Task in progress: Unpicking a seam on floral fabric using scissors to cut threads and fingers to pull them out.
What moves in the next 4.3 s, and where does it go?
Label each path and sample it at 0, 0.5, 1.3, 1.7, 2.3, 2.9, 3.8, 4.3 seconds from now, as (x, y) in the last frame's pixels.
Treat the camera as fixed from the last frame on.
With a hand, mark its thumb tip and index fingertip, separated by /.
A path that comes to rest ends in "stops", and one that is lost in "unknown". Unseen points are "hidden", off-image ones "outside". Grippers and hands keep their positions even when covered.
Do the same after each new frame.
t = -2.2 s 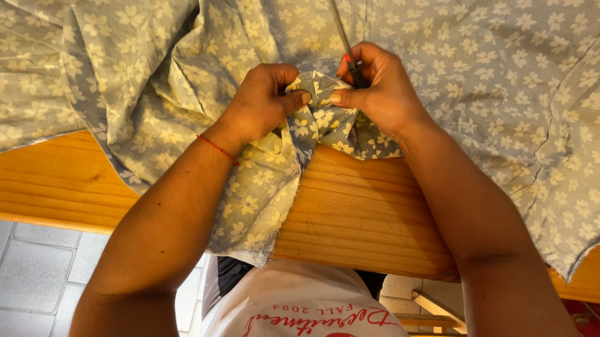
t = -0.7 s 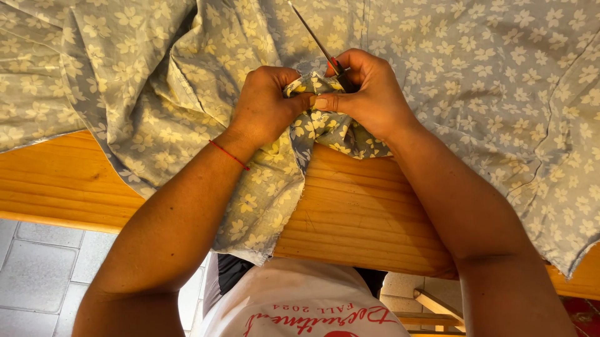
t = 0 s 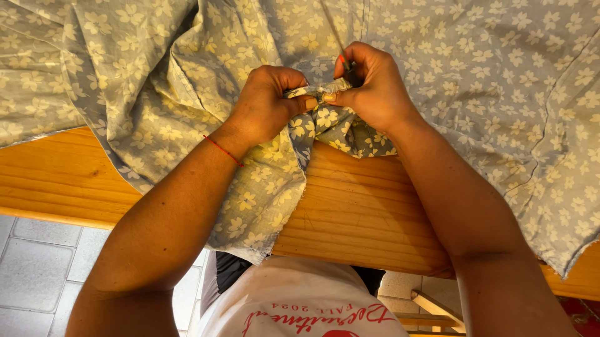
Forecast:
black and red scissors: (342, 59) (339, 56) (376, 104) (349, 137) (344, 138) stops
grey floral fabric: (316, 109) (324, 108) (307, 100) (305, 104) stops
left hand: (317, 102)/(293, 107) (323, 105)/(288, 110) (296, 88)/(263, 78) (292, 88)/(265, 78) (288, 95)/(271, 90) (288, 95)/(272, 91) (293, 95)/(268, 87) (293, 94)/(274, 89)
right hand: (328, 100)/(337, 77) (325, 83)/(336, 67) (386, 164)/(368, 148) (381, 173)/(358, 175) (374, 171)/(354, 175) stops

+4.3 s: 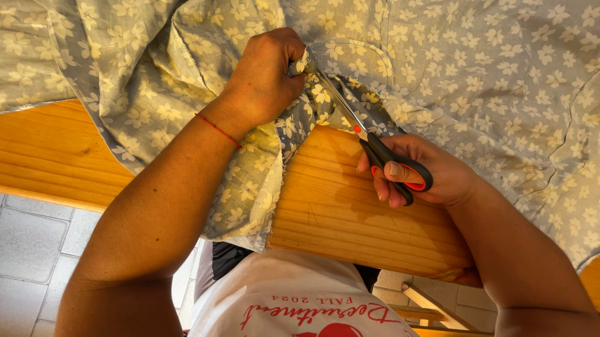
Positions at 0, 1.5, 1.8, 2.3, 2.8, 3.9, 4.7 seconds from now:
black and red scissors: (358, 129) (356, 132) (418, 66) (363, 3) (384, 14) (373, 33) (377, 30)
grey floral fabric: (316, 92) (315, 95) (321, 91) (323, 85) (330, 83) (329, 87) (331, 88)
left hand: (304, 77)/(285, 70) (297, 84)/(285, 79) (304, 78)/(282, 64) (319, 68)/(294, 69) (320, 69)/(305, 75) (317, 72)/(296, 80) (328, 75)/(325, 75)
right hand: (388, 170)/(363, 172) (381, 170)/(364, 174) (416, 141)/(394, 113) (332, 82)/(353, 29) (346, 67)/(367, 35) (341, 67)/(362, 52) (343, 69)/(361, 49)

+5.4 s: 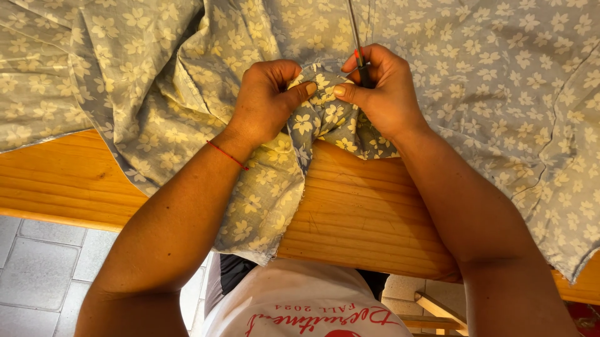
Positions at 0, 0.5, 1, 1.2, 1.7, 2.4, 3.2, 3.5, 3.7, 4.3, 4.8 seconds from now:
black and red scissors: (357, 54) (358, 52) (356, 54) (357, 53) (374, 46) (380, 64) (389, 64) (377, 68) (369, 73) (392, 91) (365, 155)
grey floral fabric: (323, 105) (324, 105) (324, 105) (324, 105) (328, 104) (334, 106) (337, 107) (337, 109) (336, 111) (320, 105) (313, 113)
left hand: (316, 84)/(296, 99) (318, 91)/(301, 99) (317, 92)/(283, 91) (316, 88)/(286, 91) (320, 88)/(303, 90) (328, 90)/(315, 108) (329, 94)/(331, 97) (331, 101)/(335, 87) (330, 104)/(338, 84) (315, 82)/(319, 94) (311, 83)/(304, 98)
right hand: (333, 89)/(346, 70) (335, 87)/(346, 69) (333, 88)/(344, 70) (334, 86)/(346, 68) (348, 103)/(372, 60) (350, 87)/(362, 81) (355, 82)/(363, 80) (349, 85)/(355, 86) (343, 91)/(352, 87) (392, 177)/(365, 134) (419, 192)/(369, 198)

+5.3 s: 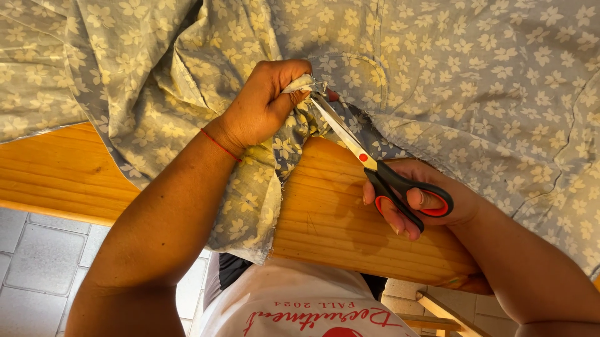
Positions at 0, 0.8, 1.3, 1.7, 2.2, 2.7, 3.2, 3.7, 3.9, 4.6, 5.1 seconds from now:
black and red scissors: (364, 158) (362, 159) (367, 162) (436, 92) (455, 89) (443, 99) stops
grey floral fabric: (313, 115) (312, 118) (311, 113) (329, 101) (346, 132) (369, 149) (376, 147) (379, 135) (370, 134) (364, 131) (366, 132)
left hand: (312, 86)/(294, 100) (314, 93)/(299, 106) (311, 79)/(293, 97) (318, 83)/(324, 81) (350, 302)/(406, 286) (338, 189)/(355, 180) (388, 131)/(367, 138) (372, 129)/(370, 134) (363, 125)/(365, 132) (357, 127)/(357, 145) (356, 128)/(361, 141)
right hand: (414, 198)/(367, 201) (411, 198)/(369, 204) (422, 205)/(369, 207) (430, 156)/(415, 113) (454, 109)/(478, 75) (442, 112)/(474, 78) (381, 149)/(384, 146) (387, 134)/(385, 142) (377, 155)/(388, 146) (376, 133)/(370, 141) (371, 144)/(378, 140)

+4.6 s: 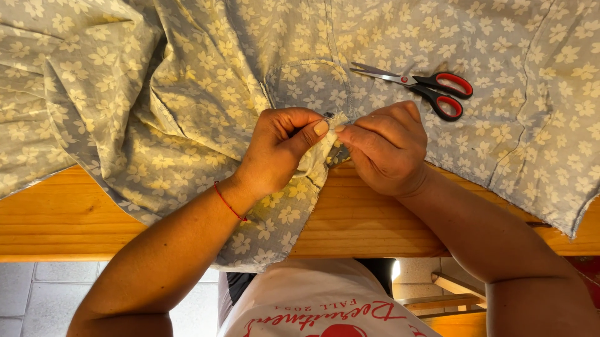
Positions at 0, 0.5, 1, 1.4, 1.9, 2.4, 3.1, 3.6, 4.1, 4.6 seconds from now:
left hand: (327, 123)/(330, 138) (326, 124)/(332, 134) (339, 140)/(340, 133) (328, 132)/(330, 127) (325, 132)/(324, 122) (310, 133)/(319, 110) (275, 122)/(297, 90) (326, 130)/(325, 132) (321, 127)/(332, 124) (322, 134)/(326, 134)
right hand: (343, 124)/(340, 132) (341, 135)/(346, 130) (348, 123)/(346, 134) (393, 91)/(392, 104) (346, 125)/(348, 119) (368, 119)/(366, 117) (350, 140)/(351, 120) (353, 131)/(351, 132) stops

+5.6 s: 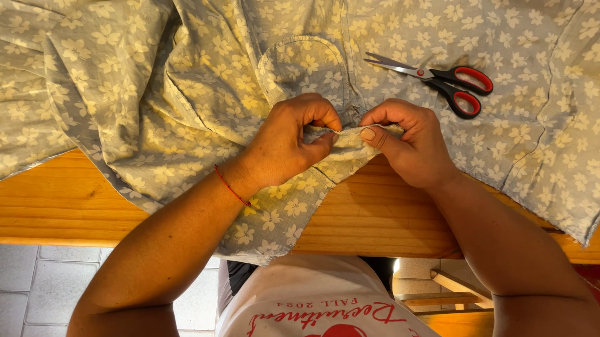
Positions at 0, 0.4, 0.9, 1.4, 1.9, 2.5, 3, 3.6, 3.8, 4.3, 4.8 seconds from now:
black and red scissors: (421, 73) (421, 73) (421, 73) (421, 73) (421, 73) (421, 73) (421, 69) (394, 109) (396, 109) (392, 111) (392, 114)
grey floral fabric: (347, 133) (347, 133) (348, 134) (348, 134) (348, 134) (346, 130) (335, 120) (324, 122) stops
left hand: (335, 134)/(336, 133) (333, 126)/(330, 138) (343, 140)/(333, 140) (337, 127)/(332, 142) (346, 144)/(336, 142) (343, 128)/(345, 132) (328, 123)/(327, 127) (317, 114)/(323, 118) stops
right hand: (362, 127)/(361, 129) (360, 130)/(360, 132) (361, 130)/(359, 132) (360, 129)/(361, 132) (356, 125)/(356, 130) (341, 116)/(339, 114) (393, 72)/(383, 60) (333, 112)/(338, 116) (334, 116)/(354, 124) stops

